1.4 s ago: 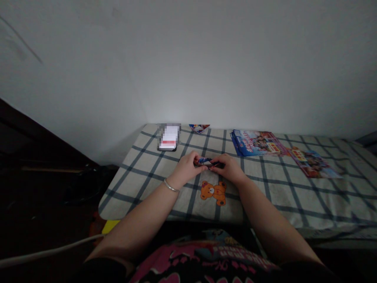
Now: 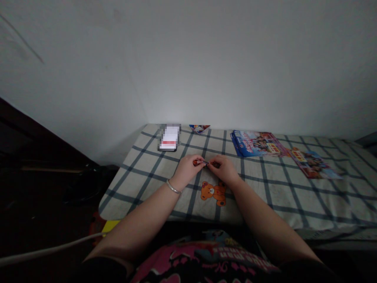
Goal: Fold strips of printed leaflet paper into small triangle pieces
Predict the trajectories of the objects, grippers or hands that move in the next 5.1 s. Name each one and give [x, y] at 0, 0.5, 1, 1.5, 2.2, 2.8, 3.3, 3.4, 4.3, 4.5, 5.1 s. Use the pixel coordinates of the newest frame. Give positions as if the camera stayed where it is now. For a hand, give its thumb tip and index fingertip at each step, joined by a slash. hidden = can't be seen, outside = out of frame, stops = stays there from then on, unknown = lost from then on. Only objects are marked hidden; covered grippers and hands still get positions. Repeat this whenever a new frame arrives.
folded blue leaflet paper triangle: [207, 164] [207, 165] [208, 165] [208, 165] [208, 163] [208, 158] [207, 160] [207, 160] [207, 156] [221, 143] [221, 128]
left hand: [204, 164]/[204, 162] [205, 165]/[204, 166] [203, 164]/[202, 166] [199, 164]/[199, 166] [194, 161]/[197, 161] [195, 159]/[200, 155] [198, 163]/[200, 159] [198, 162]/[199, 159] [191, 159]/[199, 152] [190, 158]/[197, 151] [192, 159]/[198, 156]
right hand: [208, 164]/[209, 167] [207, 165]/[207, 167] [211, 165]/[211, 166] [215, 163]/[213, 165] [220, 160]/[216, 163] [220, 158]/[215, 154] [217, 164]/[212, 163] [217, 163]/[212, 162] [221, 159]/[214, 158] [228, 151]/[225, 150] [231, 133]/[227, 132]

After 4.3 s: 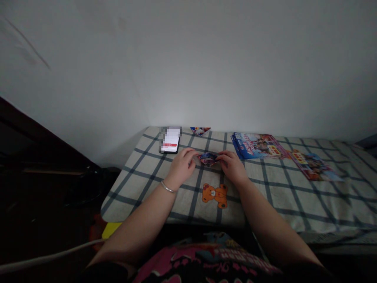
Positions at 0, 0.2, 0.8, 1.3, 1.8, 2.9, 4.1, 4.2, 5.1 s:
folded blue leaflet paper triangle: [208, 158] [222, 145] [222, 131] [217, 131] stops
printed leaflet with red back: [260, 145] [260, 145] [260, 145] [260, 145] [260, 145] [260, 145] [217, 153] [214, 154] [214, 154]
left hand: [192, 161]/[200, 154] [191, 161]/[198, 153] [193, 162]/[199, 158] [194, 162]/[200, 160] [194, 162]/[200, 160] [195, 163]/[201, 163] [201, 171]/[206, 161] [202, 173]/[206, 164] [199, 167]/[200, 165]
right hand: [221, 162]/[215, 160] [229, 153]/[226, 152] [232, 135]/[228, 134] [228, 132]/[223, 130] [238, 138]/[235, 135] [247, 154]/[249, 156] [211, 173]/[210, 174] [211, 175]/[211, 176] [224, 169]/[225, 172]

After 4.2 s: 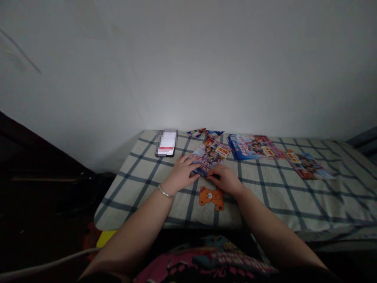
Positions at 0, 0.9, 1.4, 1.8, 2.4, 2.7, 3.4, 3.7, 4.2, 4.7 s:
printed leaflet with red back: [209, 156] [210, 157] [206, 163] [203, 164] stops
left hand: [199, 175]/[202, 166] [196, 170]/[196, 167] [192, 164]/[191, 165] [191, 164]/[189, 166] [193, 162]/[195, 159] [195, 168]/[193, 156] [197, 172]/[199, 160] [195, 168]/[192, 154] [197, 164]/[192, 155] [197, 160]/[189, 154]
right hand: [208, 177]/[208, 178] [221, 171]/[221, 174] [220, 167]/[219, 167] [217, 168]/[216, 160] [215, 167]/[214, 163] [214, 165]/[214, 163] [216, 166]/[216, 159] stops

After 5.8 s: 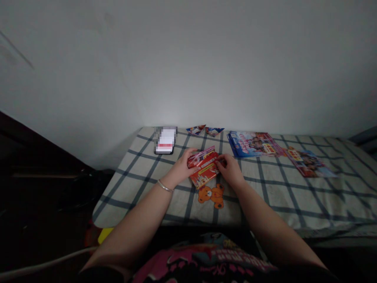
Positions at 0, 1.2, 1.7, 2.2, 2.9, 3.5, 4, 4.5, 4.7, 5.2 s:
left hand: [199, 168]/[197, 151] [196, 162]/[196, 152] [194, 161]/[194, 155] [193, 158]/[193, 153] [192, 159]/[195, 157] [192, 158]/[195, 157] [191, 157]/[195, 156] [191, 157]/[193, 155] [190, 157]/[192, 155] [190, 158]/[191, 158]

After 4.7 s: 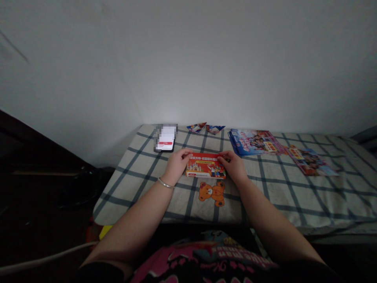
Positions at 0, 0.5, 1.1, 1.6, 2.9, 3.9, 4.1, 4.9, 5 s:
printed leaflet with red back: [206, 166] [206, 165] [207, 157] stops
left hand: [190, 155]/[193, 153] [190, 156]/[192, 156] [192, 148]/[194, 149] [192, 149]/[193, 150] [194, 154]/[198, 153] [203, 158]/[197, 156] [203, 159]/[198, 155] [206, 166]/[199, 153] [205, 166]/[200, 152]
right hand: [218, 157]/[218, 156] [219, 158]/[217, 157] [218, 151]/[217, 151] [219, 150]/[218, 151] [219, 151]/[214, 151] [206, 158]/[214, 154] [206, 160]/[214, 155] [205, 167]/[213, 153] [205, 168]/[212, 153]

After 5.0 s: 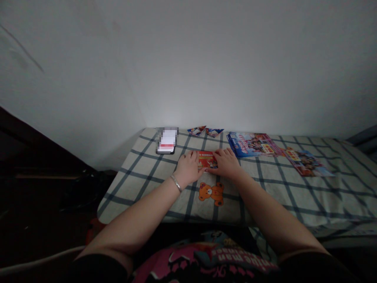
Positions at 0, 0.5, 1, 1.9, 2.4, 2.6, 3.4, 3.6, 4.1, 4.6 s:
left hand: [205, 168]/[200, 154] [201, 170]/[199, 155] [198, 170]/[198, 156] [191, 170]/[195, 159] [198, 163]/[197, 158] [200, 165]/[202, 160] [204, 170]/[200, 170] [204, 169]/[201, 168] stops
right hand: [205, 170]/[212, 155] [209, 171]/[213, 154] [214, 171]/[217, 155] [217, 170]/[216, 161] [209, 172]/[207, 169] [209, 172]/[207, 170] [209, 170]/[208, 170] stops

